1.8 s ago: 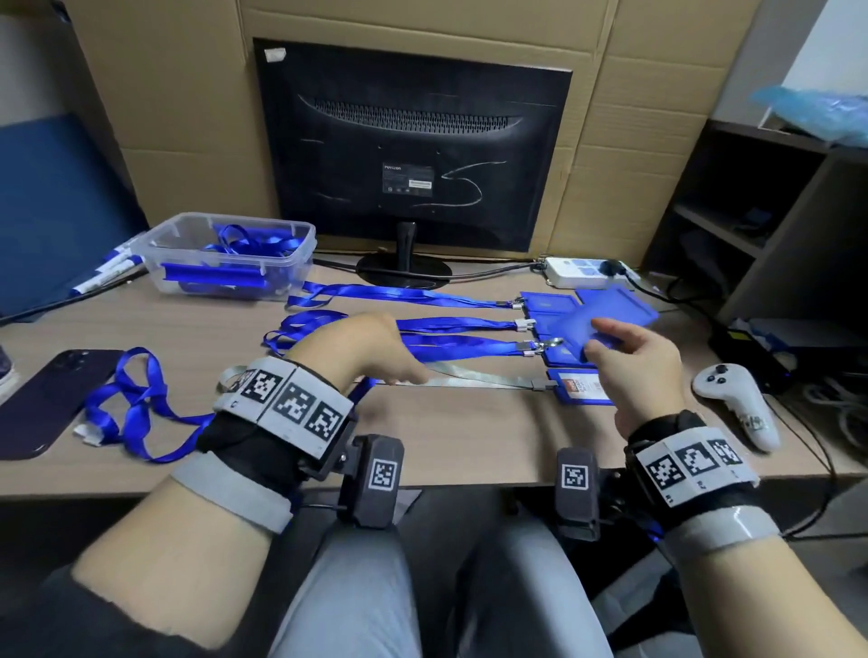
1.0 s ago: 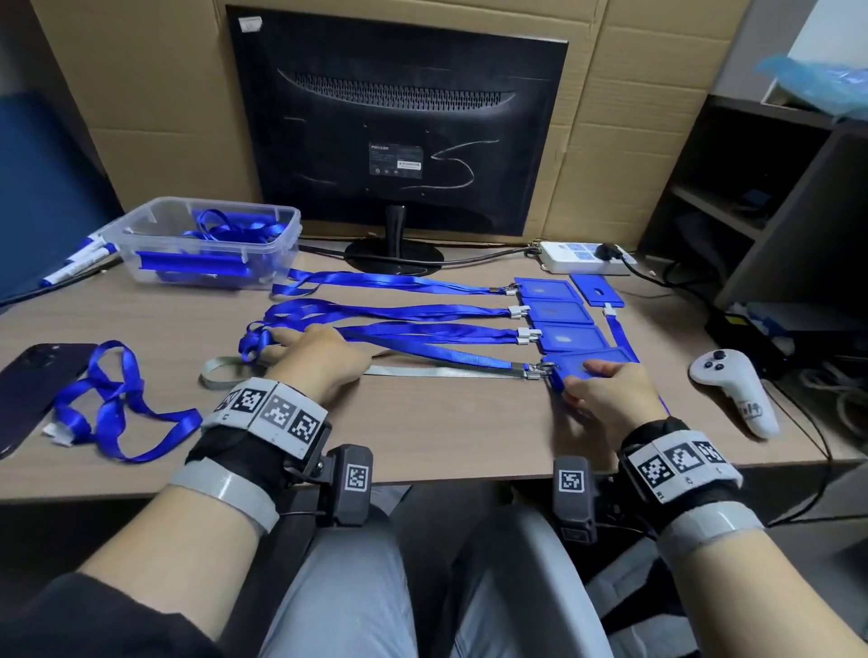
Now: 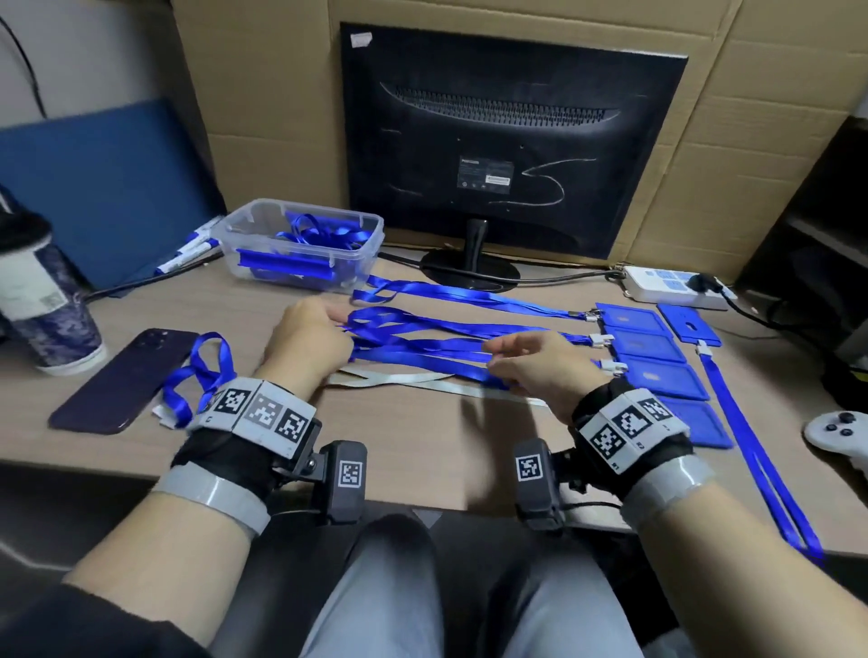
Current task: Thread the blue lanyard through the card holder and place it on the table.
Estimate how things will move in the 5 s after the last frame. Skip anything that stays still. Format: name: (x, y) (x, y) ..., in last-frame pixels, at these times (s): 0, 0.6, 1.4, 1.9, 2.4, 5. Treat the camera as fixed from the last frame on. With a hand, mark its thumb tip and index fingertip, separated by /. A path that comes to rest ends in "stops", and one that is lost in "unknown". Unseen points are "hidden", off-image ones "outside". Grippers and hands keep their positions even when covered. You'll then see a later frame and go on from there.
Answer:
blue card holder (landscape): (696, 422) (696, 422) (696, 422) (673, 416) (651, 411) (674, 417)
blue lanyard with metal clip: (414, 358) (388, 362) (385, 378) (480, 377) (497, 381) (435, 376)
blue lanyard with white clip: (757, 454) (757, 454) (757, 454) (757, 454) (757, 454) (784, 474)
left hand: (333, 342)/(353, 317) (355, 368)/(349, 360) (285, 346)/(291, 337) (474, 361)/(464, 358) (497, 367)/(479, 362) (599, 319)/(593, 326)
right hand: (497, 368)/(490, 355) (416, 372)/(422, 369) (420, 356)/(421, 361) (591, 376)/(595, 346) (617, 434)/(652, 435) (703, 350)/(727, 360)

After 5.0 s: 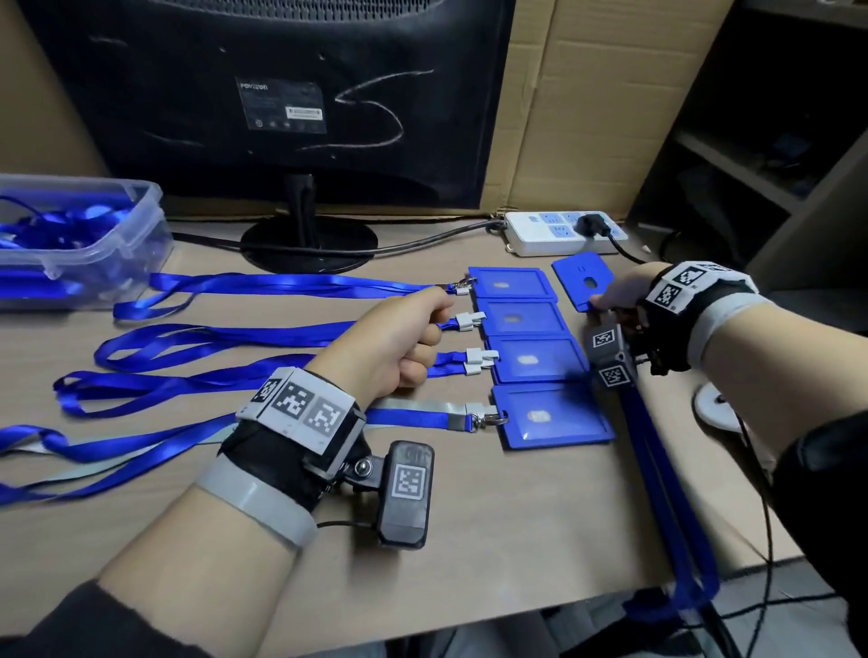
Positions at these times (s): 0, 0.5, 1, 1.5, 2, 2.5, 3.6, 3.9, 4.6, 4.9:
blue card holder (portrait): (586, 278) (602, 284) (298, 412) (54, 476) (90, 460) outside outside outside outside outside
blue lanyard with white clip: (665, 488) (706, 532) outside outside outside (49, 424) (11, 118) (36, 217) (50, 219) (50, 219)
left hand: (449, 305)/(439, 317) (527, 288)/(520, 281) (342, 359)/(308, 406) (127, 397)/(126, 447) (108, 391)/(125, 413) outside outside outside outside outside
right hand: (587, 309)/(613, 318) (669, 281)/(668, 290) (376, 367)/(385, 404) (130, 444)/(154, 451) (71, 370)/(99, 376) (292, 120)/(270, 129) outside outside/(56, 194) outside outside

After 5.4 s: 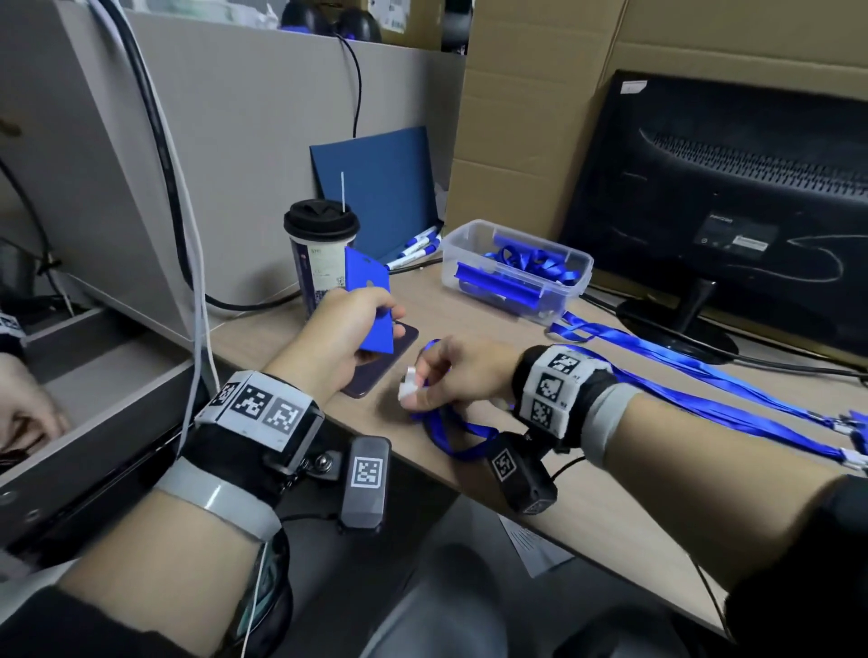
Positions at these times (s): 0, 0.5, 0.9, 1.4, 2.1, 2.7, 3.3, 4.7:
blue card holder (portrait): (369, 298) (520, 325) (858, 445) outside outside outside outside outside
blue lanyard with white clip: (445, 414) (585, 365) outside outside outside outside outside outside
left hand: (387, 304)/(386, 299) (569, 312)/(581, 326) outside outside outside outside outside (838, 404)/outside
right hand: (406, 407)/(420, 401) (616, 216)/(649, 229) outside outside outside outside outside outside

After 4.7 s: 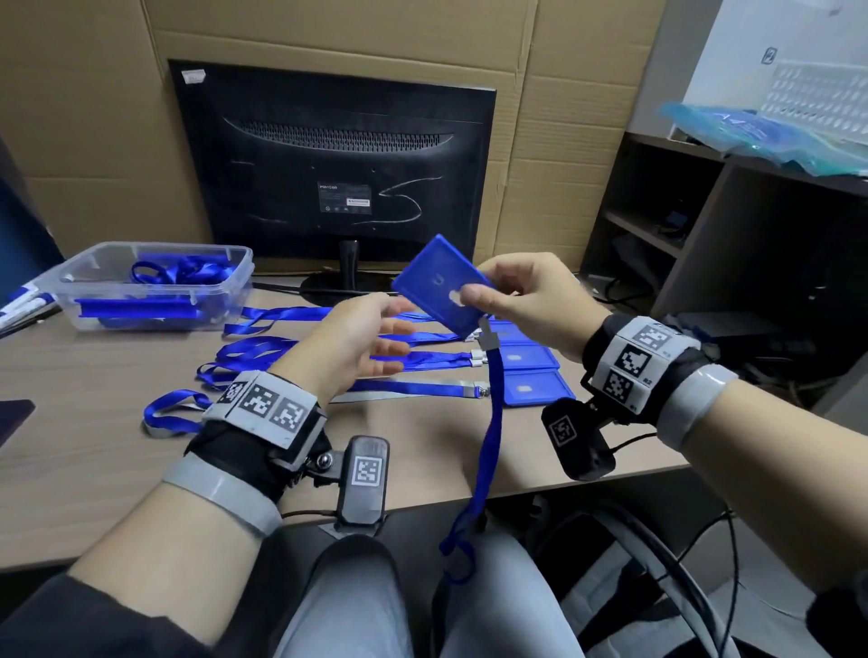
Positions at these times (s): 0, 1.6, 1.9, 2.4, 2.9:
blue card holder (portrait): (446, 285) (557, 435) (550, 432) hidden hidden
blue lanyard with white clip: (486, 454) (371, 427) (364, 427) (309, 428) (279, 438)
left hand: (394, 306)/(419, 314) (347, 408)/(292, 437) (335, 408)/(292, 436) (271, 420)/(243, 424) (155, 468)/(161, 463)
right hand: (464, 294)/(465, 296) (534, 432)/(585, 430) (523, 435)/(566, 429) (366, 428)/(364, 429) (311, 438)/(314, 432)

